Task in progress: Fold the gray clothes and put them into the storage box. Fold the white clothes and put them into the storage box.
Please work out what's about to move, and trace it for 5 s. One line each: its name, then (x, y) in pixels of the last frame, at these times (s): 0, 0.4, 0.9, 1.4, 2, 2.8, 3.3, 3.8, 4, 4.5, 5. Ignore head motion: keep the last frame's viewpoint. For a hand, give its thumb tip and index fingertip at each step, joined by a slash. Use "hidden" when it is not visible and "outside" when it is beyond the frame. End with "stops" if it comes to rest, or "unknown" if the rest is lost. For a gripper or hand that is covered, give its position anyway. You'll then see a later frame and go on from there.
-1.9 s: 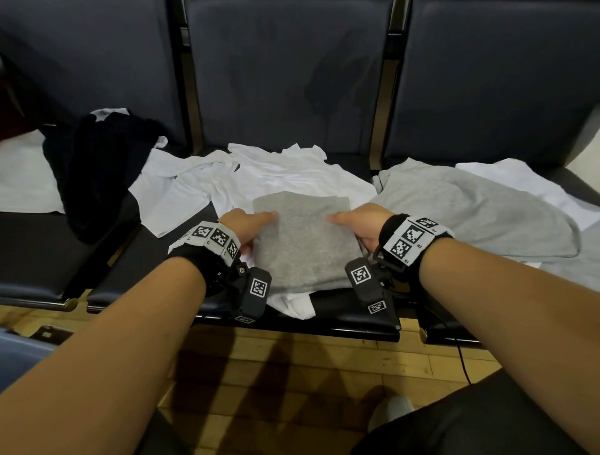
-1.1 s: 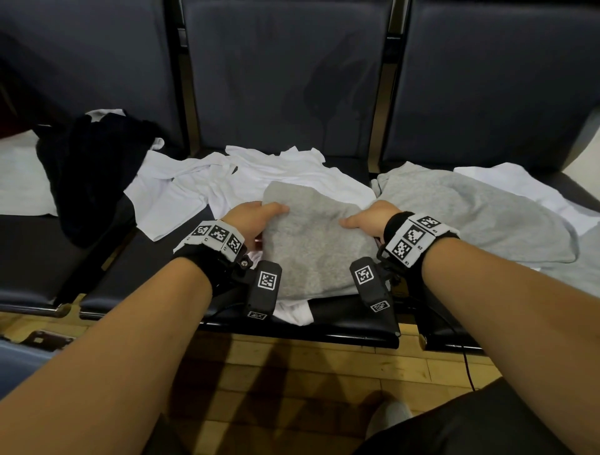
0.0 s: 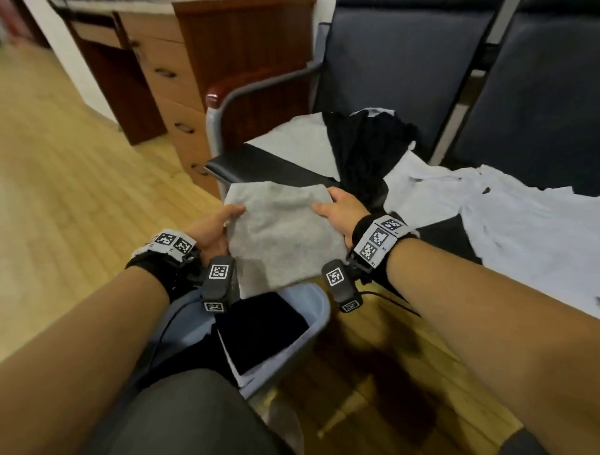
folded gray garment: (281, 235) (243, 298) (247, 321) (244, 319) hidden hidden hidden hidden hidden hidden hidden
white T-shirt: (534, 235) (534, 235) (534, 235) (534, 235) (534, 235) outside (587, 259) (568, 252) outside outside outside
left hand: (243, 210)/(256, 220) (212, 285)/(224, 293) (226, 316)/(225, 327) (240, 217)/(241, 223) (510, 220)/(511, 228) (523, 224)/(529, 223) (524, 198)/(506, 204) (492, 214)/(485, 200) (550, 225)/(530, 210) (513, 227)/(520, 233) (458, 204)/(464, 206)
right hand: (307, 207)/(309, 201) (259, 271)/(263, 265) (263, 293)/(274, 291) (290, 203)/(292, 211) (563, 271)/(581, 263) outside outside outside outside outside outside

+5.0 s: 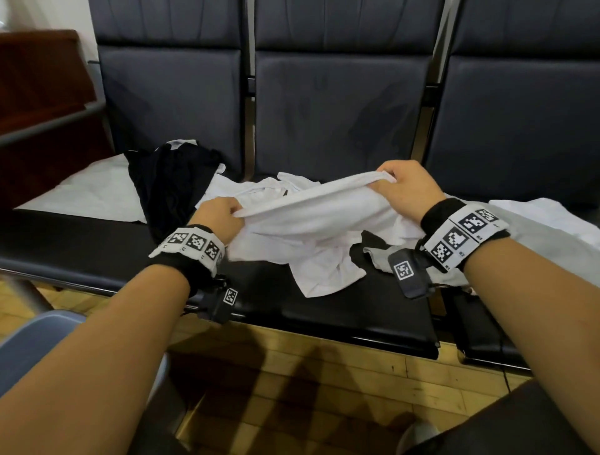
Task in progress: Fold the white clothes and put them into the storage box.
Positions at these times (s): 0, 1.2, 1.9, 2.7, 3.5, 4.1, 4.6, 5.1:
white T-shirt: (314, 214) (316, 130) (297, 239) (305, 272) (309, 233) (321, 189) (339, 147) (337, 177)
left hand: (234, 217)/(241, 217) (255, 60)/(249, 72) (237, 243)/(233, 246) (233, 256)/(234, 254) (212, 211)/(213, 209) (215, 85)/(205, 100) outside (190, 36)/(212, 43)
right hand: (372, 179)/(379, 191) (417, 47)/(408, 63) (353, 279)/(367, 272) (271, 200)/(276, 189) (304, 132)/(315, 133) (430, 58)/(442, 66) (534, 9)/outside (509, 68)/(512, 66)

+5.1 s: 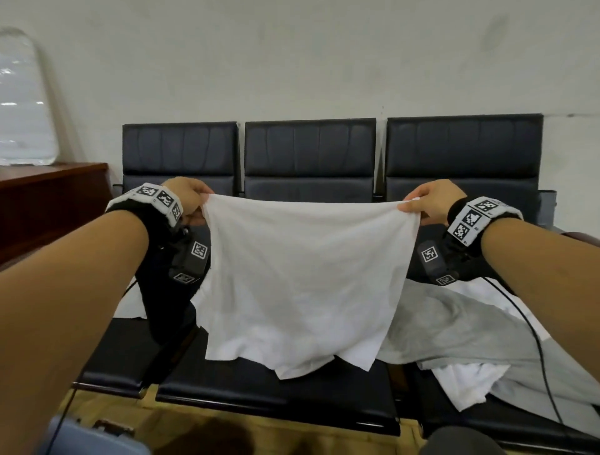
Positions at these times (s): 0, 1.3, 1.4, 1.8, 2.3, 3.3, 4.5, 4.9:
white T-shirt: (302, 277) (320, 334) (321, 334) (315, 330) (311, 341) (295, 270) (294, 232) (284, 313)
left hand: (200, 197)/(214, 201) (275, 314)/(271, 316) (275, 312)/(272, 314) (287, 294)/(280, 303) (315, 323)/(299, 320) (216, 218)/(213, 203) (224, 210)/(228, 210) (220, 341)/(215, 346)
right hand: (400, 207)/(403, 205) (373, 285)/(370, 287) (374, 285)/(369, 287) (349, 297)/(339, 302) (306, 310)/(310, 315) (388, 205)/(389, 199) (372, 213)/(372, 214) (375, 327)/(371, 329)

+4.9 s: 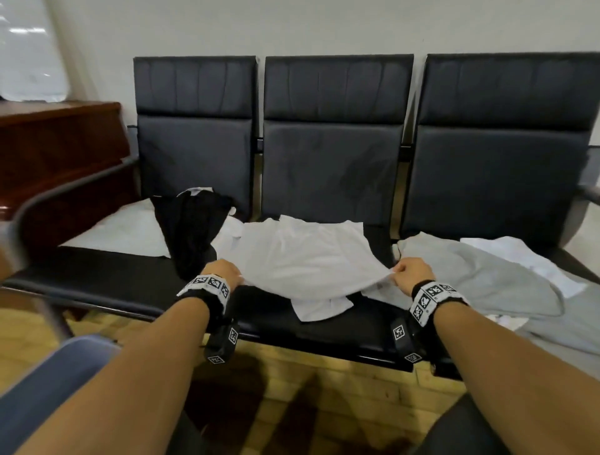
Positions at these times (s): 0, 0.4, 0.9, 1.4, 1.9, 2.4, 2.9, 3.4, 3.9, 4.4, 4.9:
white T-shirt: (305, 258) (305, 282) (302, 282) (308, 292) (306, 306) (305, 290) (306, 261) (305, 285) (306, 285) (298, 282) (295, 285)
left hand: (243, 280)/(237, 285) (243, 306)/(223, 307) (259, 306)/(233, 298) (253, 236)/(250, 241) (253, 238)/(241, 239) (242, 211)/(240, 208) (240, 210)/(241, 212) (223, 277)/(223, 278) (226, 303)/(223, 300) (264, 310)/(263, 299) (245, 287)/(223, 277)
right hand: (395, 277)/(391, 278) (391, 305)/(396, 299) (350, 306)/(356, 286) (350, 235)/(362, 238) (344, 234)/(357, 238) (355, 213)/(354, 210) (373, 209)/(370, 205) (393, 287)/(390, 283) (387, 283)/(384, 289) (328, 300)/(322, 289) (317, 292)/(322, 286)

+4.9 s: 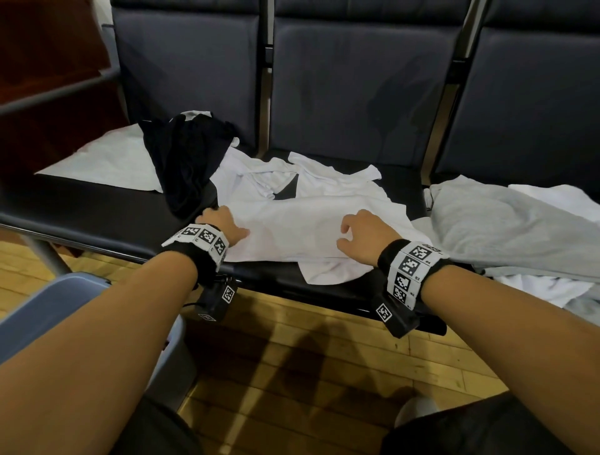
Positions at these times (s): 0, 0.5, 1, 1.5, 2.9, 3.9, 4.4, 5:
white T-shirt: (309, 230) (312, 227) (330, 218) (351, 230) (354, 232) (339, 179) (99, 227) (85, 366)
left hand: (251, 230)/(225, 217) (243, 215)/(230, 213) (306, 181)/(304, 180) (326, 206)/(324, 211) (338, 192)/(316, 213) (307, 133)/(312, 135) (41, 193)/(67, 200) (33, 376)/(44, 369)
right hand: (338, 239)/(343, 233) (315, 249)/(313, 234) (339, 204)/(335, 210) (374, 214)/(388, 223) (380, 210)/(395, 218) (382, 157)/(359, 164) (157, 183)/(165, 191) (104, 317)/(116, 309)

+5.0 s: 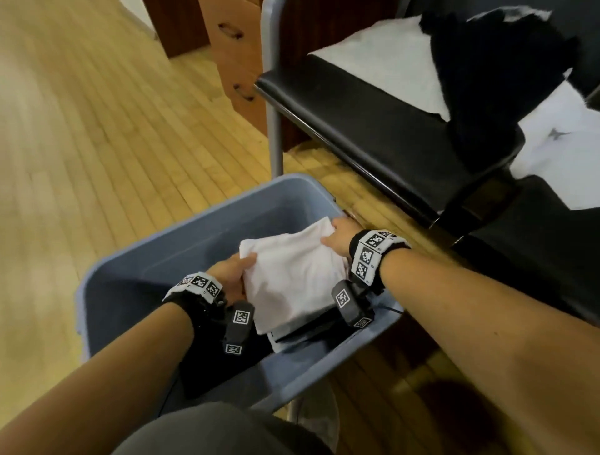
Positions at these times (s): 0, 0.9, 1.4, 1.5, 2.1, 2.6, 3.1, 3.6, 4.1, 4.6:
white T-shirt: (295, 276) (308, 289) (308, 289) (308, 289) (308, 289) (308, 289) (308, 289) (308, 289) (308, 289) hidden
left hand: (257, 258)/(262, 254) (340, 151)/(343, 161) outside outside outside outside outside outside outside unknown
right hand: (322, 237)/(330, 232) (426, 143)/(427, 144) outside outside outside outside outside outside outside unknown

